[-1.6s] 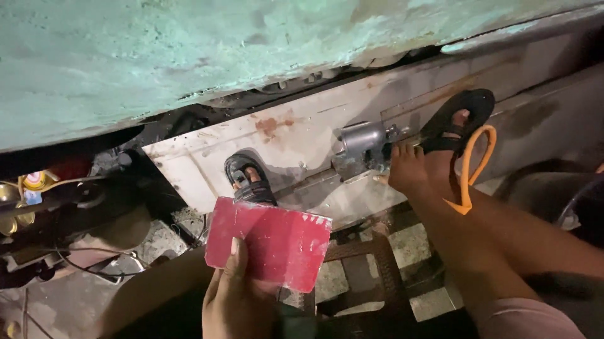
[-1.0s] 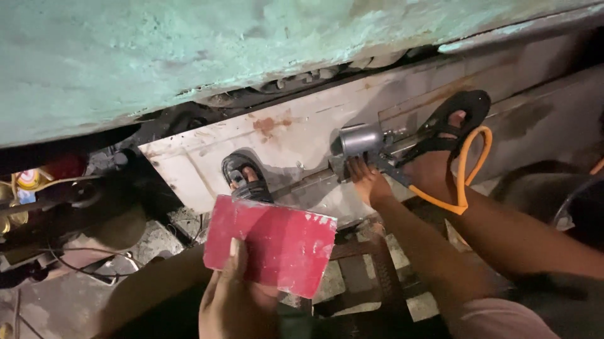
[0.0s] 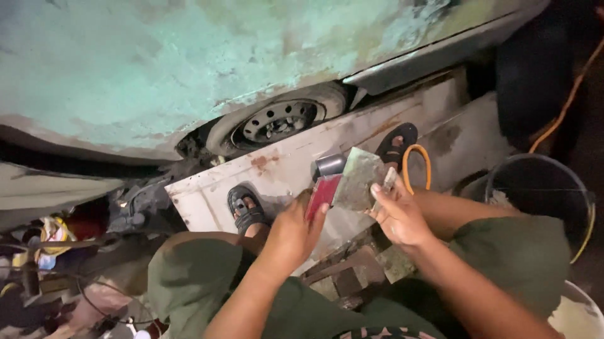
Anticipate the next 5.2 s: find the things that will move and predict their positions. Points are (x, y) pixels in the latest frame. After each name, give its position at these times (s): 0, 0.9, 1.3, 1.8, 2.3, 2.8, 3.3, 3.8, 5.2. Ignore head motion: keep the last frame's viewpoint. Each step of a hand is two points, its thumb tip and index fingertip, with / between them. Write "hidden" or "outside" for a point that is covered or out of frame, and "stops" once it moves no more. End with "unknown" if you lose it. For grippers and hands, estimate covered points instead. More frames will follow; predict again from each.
red plastic spreader card: (323, 196) (311, 248) (272, 238) (317, 215) (306, 215) (287, 192) (311, 179) (309, 196) (316, 189)
putty-stained metal scraper: (361, 181) (342, 255) (383, 209) (362, 206) (359, 269) (352, 179) (339, 164) (364, 187) (408, 182)
left hand: (325, 210)/(314, 199) (306, 246)/(303, 254) (274, 240)/(285, 220) (298, 228)/(316, 216) (308, 217)/(312, 200) (273, 196)/(271, 170) (295, 192)/(304, 181) (304, 194)/(309, 190) (314, 194)/(311, 183)
right hand: (371, 187)/(378, 169) (369, 283)/(359, 267) (399, 214)/(398, 200) (372, 205)/(387, 182) (404, 302)/(370, 291) (363, 191)/(354, 176) (342, 163)/(350, 163) (379, 187)/(375, 176) (428, 192)/(431, 180)

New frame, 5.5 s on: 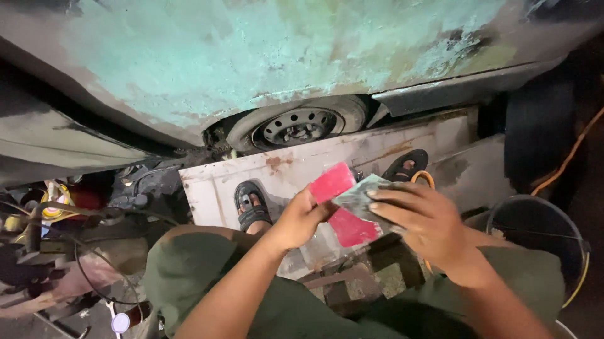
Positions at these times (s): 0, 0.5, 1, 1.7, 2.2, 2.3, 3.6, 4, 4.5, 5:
red plastic spreader card: (342, 202) (344, 208) (359, 226) (338, 199) (322, 193) (321, 188) (349, 221) (337, 200) (358, 198) (345, 210)
putty-stained metal scraper: (366, 199) (416, 197) (407, 186) (442, 221) (379, 204) (397, 202) (413, 216) (390, 214) (392, 195) (419, 204)
left hand: (336, 199)/(343, 193) (346, 208)/(343, 213) (353, 225)/(356, 233) (328, 200)/(328, 189) (312, 197)/(315, 186) (315, 193)/(317, 183) (346, 217)/(350, 210) (323, 202)/(329, 192) (342, 210)/(353, 199) (344, 208)/(346, 200)
right hand: (390, 214)/(374, 207) (427, 193)/(434, 180) (418, 180)/(420, 150) (463, 222)/(484, 209) (402, 218)/(393, 202) (412, 208)/(418, 201) (429, 227)/(456, 207) (408, 229)/(403, 214) (403, 196)/(407, 190) (435, 217)/(434, 216)

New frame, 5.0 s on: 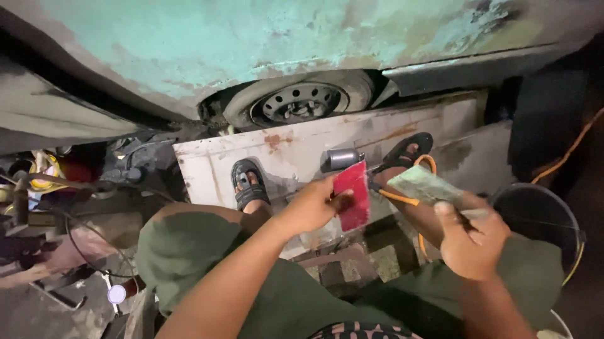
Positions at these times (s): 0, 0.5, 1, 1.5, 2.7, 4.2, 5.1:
red plastic spreader card: (351, 195) (336, 167) (359, 176) (351, 195) (364, 191) (369, 190) (342, 178)
putty-stained metal scraper: (429, 191) (403, 199) (395, 182) (393, 186) (456, 186) (402, 194) (407, 208)
left hand: (350, 193)/(352, 184) (326, 181)/(328, 171) (339, 183)/(352, 177) (353, 195)/(356, 188) (328, 191)/(355, 196) (348, 207)/(363, 187) (329, 178)/(331, 185)
right hand: (447, 206)/(444, 204) (411, 214)/(421, 218) (412, 191)/(414, 179) (408, 214)/(404, 195) (477, 181)/(485, 167) (408, 199)/(416, 189) (415, 217)/(421, 210)

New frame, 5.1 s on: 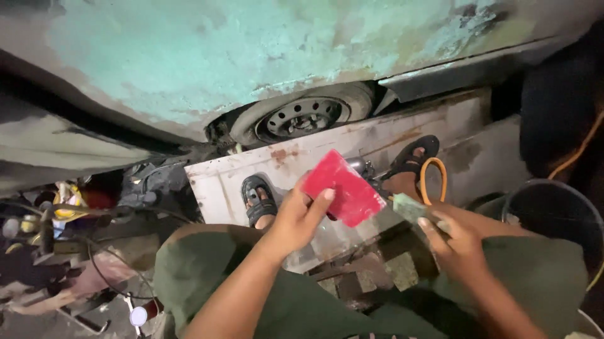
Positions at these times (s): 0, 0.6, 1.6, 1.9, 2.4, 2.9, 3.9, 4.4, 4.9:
red plastic spreader card: (343, 188) (364, 195) (355, 188) (344, 189) (339, 175) (323, 165) (312, 151) stops
putty-stained metal scraper: (415, 213) (414, 196) (396, 199) (449, 158) (457, 84) (508, 33) (498, 9) (472, 25) (435, 66)
left hand: (330, 189)/(334, 196) (358, 215)/(360, 198) (349, 201)/(361, 183) (335, 204)/(350, 182) (332, 178)/(329, 170) (317, 166)/(310, 157) (303, 150)/(301, 150) (302, 157)/(298, 151) (307, 157)/(304, 153)
right hand: (423, 222)/(430, 214) (422, 201)/(425, 196) (400, 198)/(404, 200) (471, 165)/(469, 154) (466, 89)/(462, 90) (512, 47)/(507, 44) (498, 23)/(504, 29) (458, 63)/(469, 26) (452, 76)/(437, 68)

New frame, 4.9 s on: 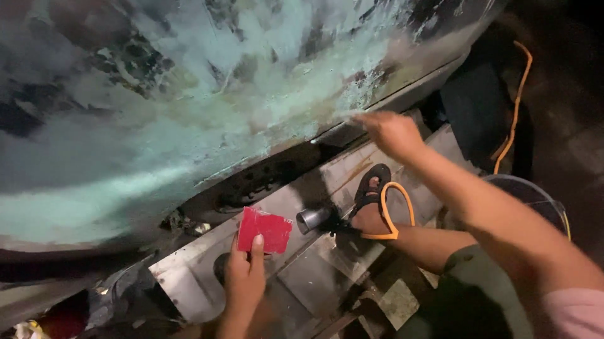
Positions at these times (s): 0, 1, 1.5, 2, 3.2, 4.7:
red plastic spreader card: (264, 232) (176, 201) (115, 220) (110, 208) (125, 266) (181, 271)
putty-stained metal scraper: (351, 118) (360, 179) (369, 211) (346, 232) (209, 200) (215, 192)
left hand: (257, 238)/(256, 230) (166, 207)/(176, 199) (111, 242)/(139, 245) (110, 211)/(122, 200) (116, 286)/(125, 277) (173, 284)/(182, 275)
right hand: (367, 123)/(354, 118) (368, 191)/(367, 186) (378, 222)/(379, 226) (351, 241)/(363, 250) (206, 204)/(215, 201) (216, 195)/(221, 191)

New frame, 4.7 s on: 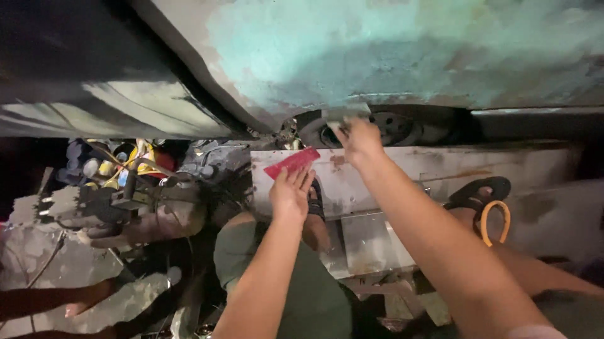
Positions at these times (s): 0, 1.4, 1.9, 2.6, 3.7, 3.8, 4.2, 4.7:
red plastic spreader card: (292, 163) (367, 214) (374, 112) (415, 204) (418, 229) (423, 231) (406, 219) (423, 254)
putty-stained metal scraper: (345, 115) (411, 75) (512, 145) (487, 211) (472, 220) (465, 221) (450, 223) (503, 233)
left hand: (283, 168)/(288, 167) (366, 207)/(360, 209) (372, 119)/(373, 124) (405, 219)/(405, 230) (421, 247)/(402, 246) (423, 248)/(416, 229) (381, 249)/(392, 224) (379, 240)/(437, 251)
right hand: (348, 117)/(349, 117) (430, 75)/(424, 75) (504, 159)/(514, 155) (507, 217)/(521, 219) (488, 217)/(492, 223) (481, 217)/(483, 221) (473, 222)/(472, 236) (527, 225)/(533, 229)

